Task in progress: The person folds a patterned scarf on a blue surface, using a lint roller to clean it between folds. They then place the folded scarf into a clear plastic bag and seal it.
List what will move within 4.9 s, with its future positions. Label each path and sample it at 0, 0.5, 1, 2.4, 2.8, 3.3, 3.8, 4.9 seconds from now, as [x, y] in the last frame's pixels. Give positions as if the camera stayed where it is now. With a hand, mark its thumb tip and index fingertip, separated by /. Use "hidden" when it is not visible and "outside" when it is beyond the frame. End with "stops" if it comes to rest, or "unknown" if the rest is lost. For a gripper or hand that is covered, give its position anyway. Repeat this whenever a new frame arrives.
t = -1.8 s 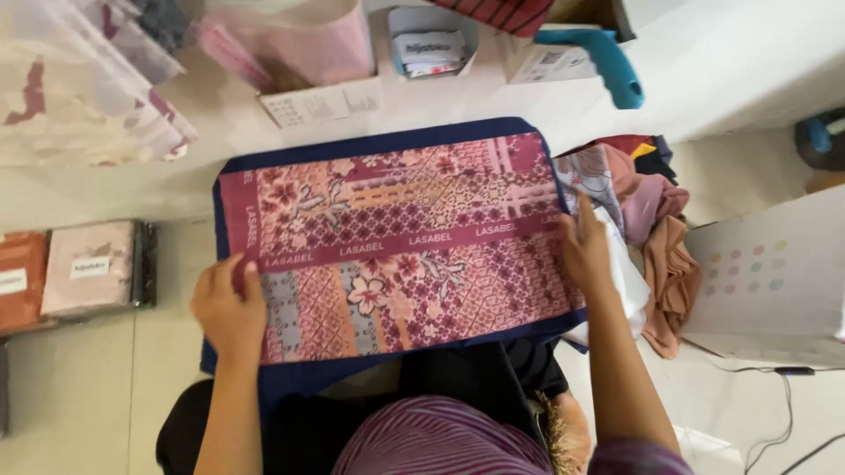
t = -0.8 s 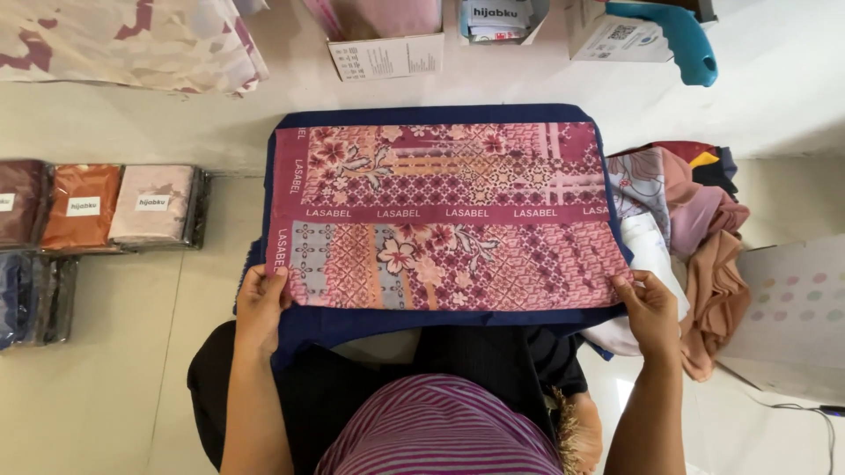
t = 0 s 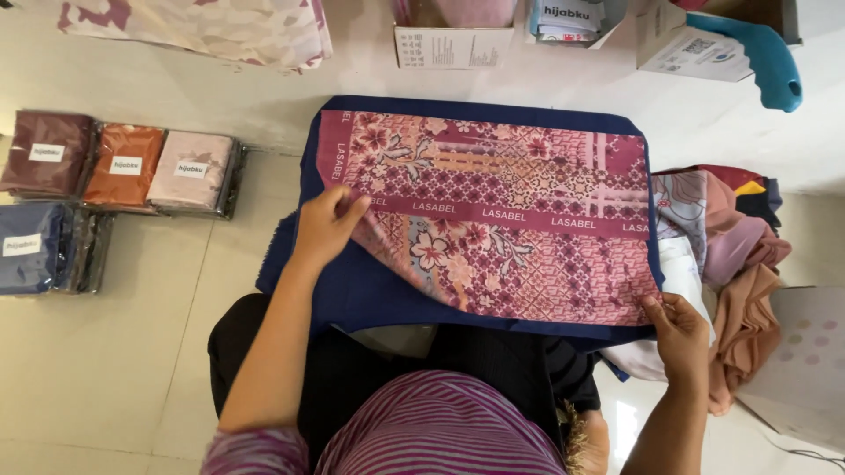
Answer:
left hand: [367, 202]/[355, 211] [357, 173]/[368, 141] [331, 222]/[322, 198] [363, 220]/[355, 215] [372, 217]/[366, 197] [365, 217]/[352, 215] [327, 278]/[319, 269] [316, 299]/[297, 313]

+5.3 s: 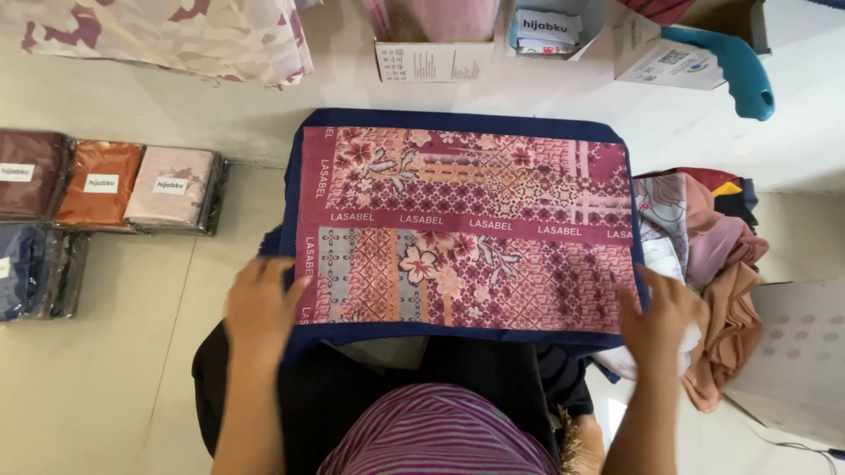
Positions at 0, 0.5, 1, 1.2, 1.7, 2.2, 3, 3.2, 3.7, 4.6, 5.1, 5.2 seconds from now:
left hand: [305, 280]/[287, 265] [367, 273]/[359, 237] [378, 250]/[367, 214] [417, 284]/[418, 246] [381, 202]/[380, 200] [378, 134]/[380, 120] [370, 125]/[366, 125] [383, 131]/[381, 123] [407, 129]/[404, 130] [326, 135]/[315, 133] [448, 174]/[448, 143] [405, 178]/[402, 141]
right hand: [624, 289]/[638, 270] [550, 268]/[570, 236] [508, 272]/[527, 232] [485, 290]/[498, 248] [645, 211]/[651, 205] [617, 165]/[623, 165] [615, 161]/[621, 164] [604, 143]/[616, 126] [590, 129]/[588, 136] [534, 161]/[544, 129] [480, 180]/[484, 149] [524, 176]/[533, 149]

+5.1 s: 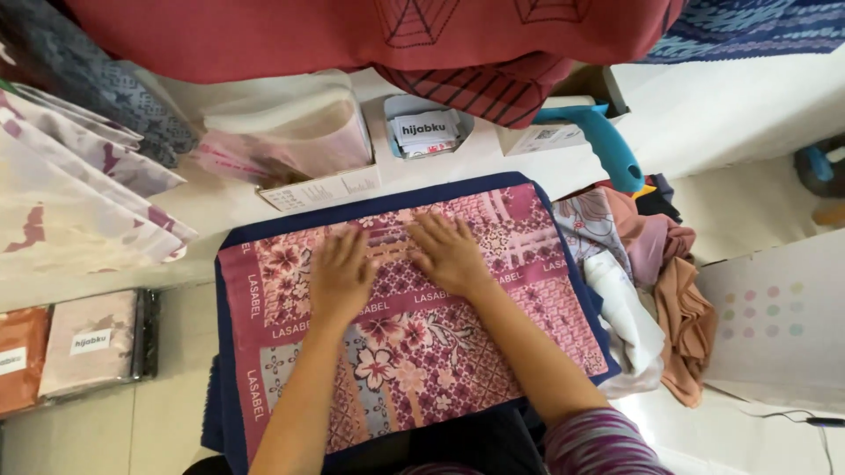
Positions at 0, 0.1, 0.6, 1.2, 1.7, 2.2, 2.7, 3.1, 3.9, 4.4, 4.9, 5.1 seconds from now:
lint roller with teal handle: [591, 125] [591, 125] [591, 125] [591, 125] [591, 125] [591, 125] [591, 125] [591, 125] [577, 244] [328, 298] [548, 247] [437, 266]
left hand: [374, 259]/[366, 229] [333, 274]/[319, 240] [398, 301]/[392, 268] [298, 403]/[277, 368] [297, 404]/[271, 374] [356, 311]/[339, 281] [351, 272]/[338, 244] [298, 265]/[273, 241] [264, 283]/[246, 261] [272, 293]/[265, 265] stops
right hand: [409, 256]/[405, 224] [450, 242]/[452, 213] [397, 330]/[389, 290] [517, 330]/[532, 291] [568, 335]/[592, 299] [444, 269]/[441, 240] [418, 258]/[410, 230] [574, 213]/[570, 199] [619, 281]/[609, 227] [334, 280]/[350, 285] [559, 228]/[579, 240] [441, 259]/[463, 259]

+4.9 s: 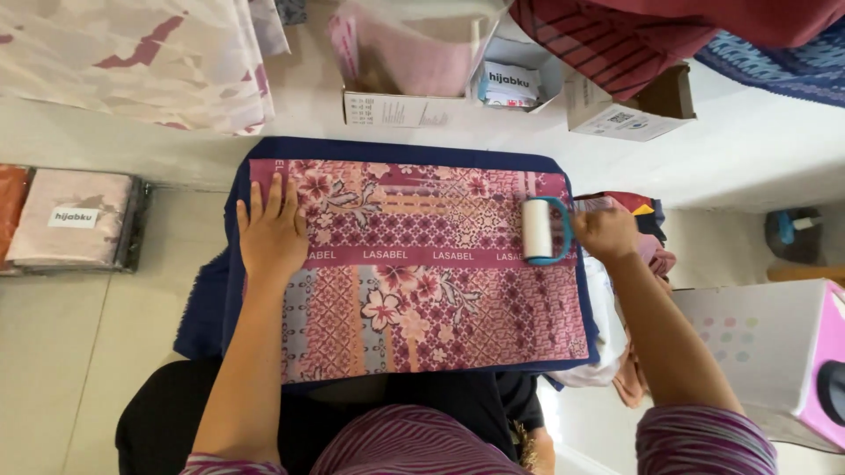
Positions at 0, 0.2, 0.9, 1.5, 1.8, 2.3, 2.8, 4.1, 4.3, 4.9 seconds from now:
lint roller with teal handle: [564, 230] [464, 223] [593, 225] [415, 179] [565, 187] [390, 221] [524, 219] [638, 212] [697, 123] [659, 85]
right hand: [580, 213]/[594, 229] [472, 217]/[491, 222] [610, 204]/[628, 222] [434, 165]/[435, 164] [582, 175]/[591, 193] [408, 203]/[411, 212] [536, 214]/[547, 224] [664, 204]/[651, 228] [740, 124]/[705, 158] [694, 66]/[703, 106]

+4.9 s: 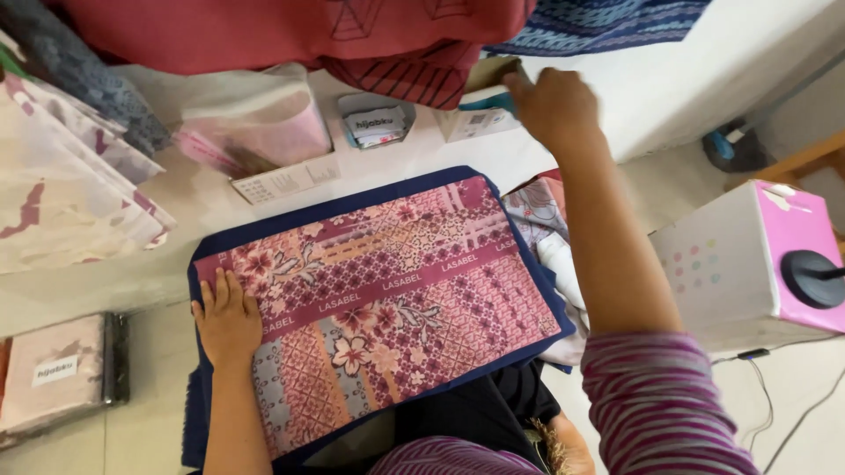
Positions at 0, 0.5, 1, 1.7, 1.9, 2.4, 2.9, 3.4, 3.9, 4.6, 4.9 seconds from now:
pink patterned scarf: [378, 301] [386, 314] [382, 312] [388, 302] [380, 296] [375, 279] [365, 272] [365, 272] [365, 268] [366, 267] [372, 264]
lint roller with teal handle: [502, 96] [523, 119] stops
left hand: [248, 298]/[228, 274] [234, 273]/[227, 250] [259, 335]/[245, 326] [270, 448]/[272, 440] [250, 422]/[246, 418] [199, 317]/[201, 327] [219, 269]/[208, 285] [219, 269]/[205, 285] [220, 347]/[205, 333] [247, 358]/[234, 347] [248, 352]/[248, 350]
right hand: [512, 76]/[542, 102] [471, 197]/[462, 174] [489, 254]/[487, 239] [538, 359]/[530, 336] [532, 351]/[527, 331] [524, 224]/[526, 230] [478, 194]/[489, 204] [482, 199]/[490, 204] [510, 232]/[520, 233] [508, 225]/[515, 221] [512, 259]/[519, 229]

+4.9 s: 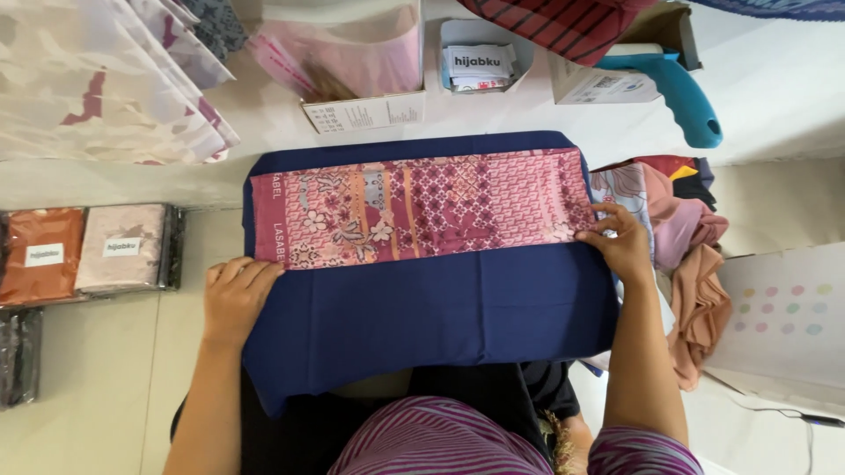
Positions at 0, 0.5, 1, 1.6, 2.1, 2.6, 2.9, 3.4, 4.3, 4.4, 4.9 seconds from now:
lint roller with teal handle: [660, 73] [660, 73] [660, 73] [660, 73] [660, 73] [660, 73] [660, 73] [660, 73] [660, 73] [660, 73] [628, 50]
left hand: [283, 269]/[284, 266] [268, 269]/[271, 263] [316, 252]/[310, 230] [302, 243]/[287, 212] [411, 200]/[410, 170] [305, 199]/[284, 170] [393, 216]/[374, 185] [292, 237]/[266, 204] [340, 196]/[318, 165] [340, 197]/[319, 166] [312, 234]/[294, 204]
right hand: [575, 238]/[594, 207] [582, 228]/[582, 227] [546, 212]/[538, 199] [542, 219]/[561, 189] [431, 200]/[427, 169] [544, 178]/[565, 155] [435, 219]/[437, 183] [534, 220]/[556, 190] [546, 171]/[568, 146] [560, 171]/[582, 151] [605, 83]/[661, 35]

